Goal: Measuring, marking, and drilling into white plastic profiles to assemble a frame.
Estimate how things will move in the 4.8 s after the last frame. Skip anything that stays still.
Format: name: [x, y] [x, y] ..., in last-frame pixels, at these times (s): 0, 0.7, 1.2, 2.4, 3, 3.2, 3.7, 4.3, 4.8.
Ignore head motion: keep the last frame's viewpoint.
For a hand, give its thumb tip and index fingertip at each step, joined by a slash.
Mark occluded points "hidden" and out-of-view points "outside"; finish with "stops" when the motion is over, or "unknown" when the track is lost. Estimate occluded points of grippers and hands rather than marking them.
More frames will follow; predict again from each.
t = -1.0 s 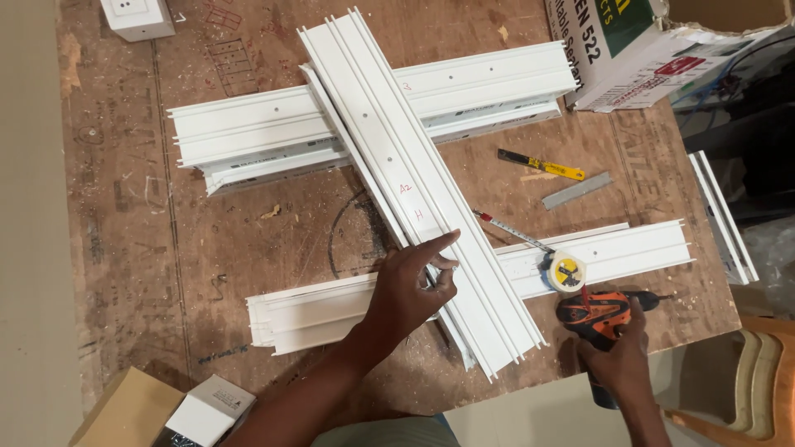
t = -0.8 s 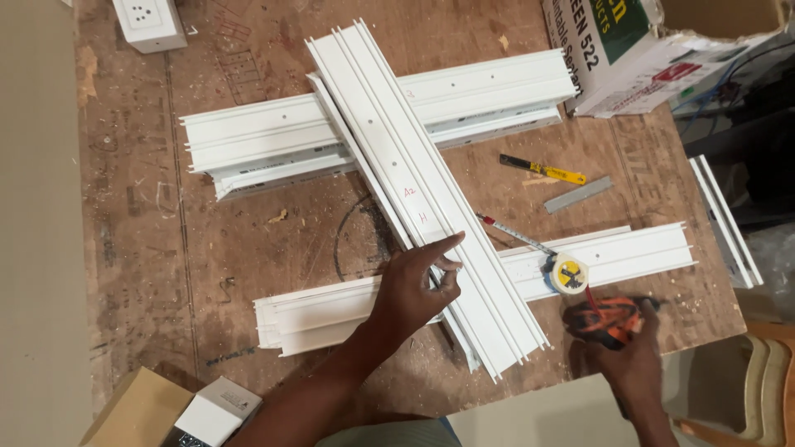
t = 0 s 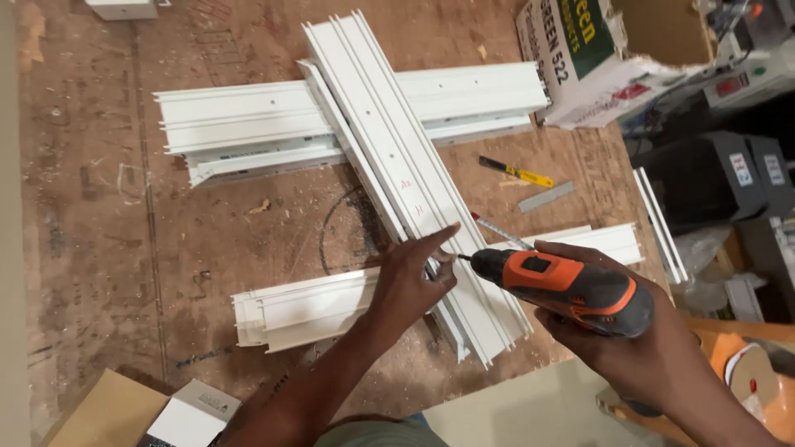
orange and black cordless drill: [569, 286] [551, 262] [542, 248] [556, 246] [546, 241] [546, 241] [541, 250] [537, 245] [536, 252]
left hand: [449, 272]/[456, 224] [449, 274]/[459, 227] [449, 272]/[458, 228] [587, 222]/[582, 224] [570, 220]/[571, 217] [566, 221]/[570, 217] [559, 237]/[563, 219] [324, 359]/[327, 348] [314, 370]/[318, 358]
right hand: [542, 319]/[543, 256] [532, 300]/[515, 246] [526, 287]/[504, 244] [518, 283]/[527, 255] [516, 288]/[526, 249] [514, 284]/[524, 243] [524, 293]/[526, 250] [531, 292]/[509, 245] [530, 296]/[509, 249]

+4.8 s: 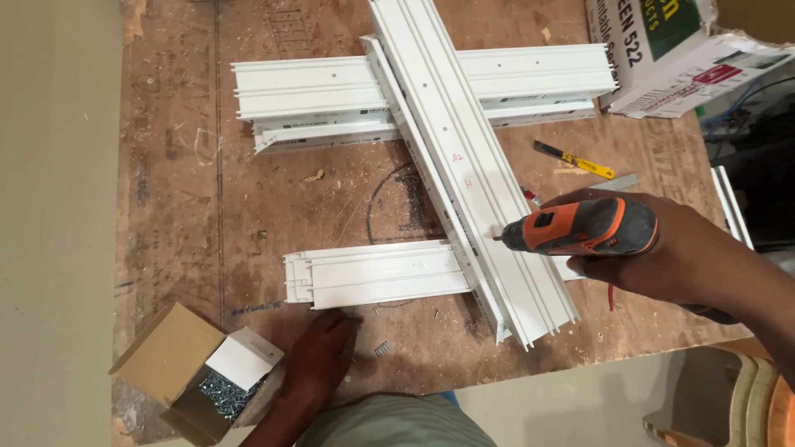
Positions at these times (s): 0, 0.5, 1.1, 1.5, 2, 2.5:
orange and black cordless drill: [584, 227] [635, 212] [605, 201] [588, 173] [575, 166] [583, 152]
left hand: [353, 333]/[358, 323] [457, 246]/[464, 226] [486, 200]/[497, 171] [464, 199]/[490, 155] [460, 197]/[482, 149] [567, 112]/[590, 75]
right hand: [575, 271]/[555, 224] [609, 264]/[585, 214] [567, 240]/[564, 179] [559, 215]/[542, 170] [546, 206]/[532, 164] [541, 201]/[540, 171]

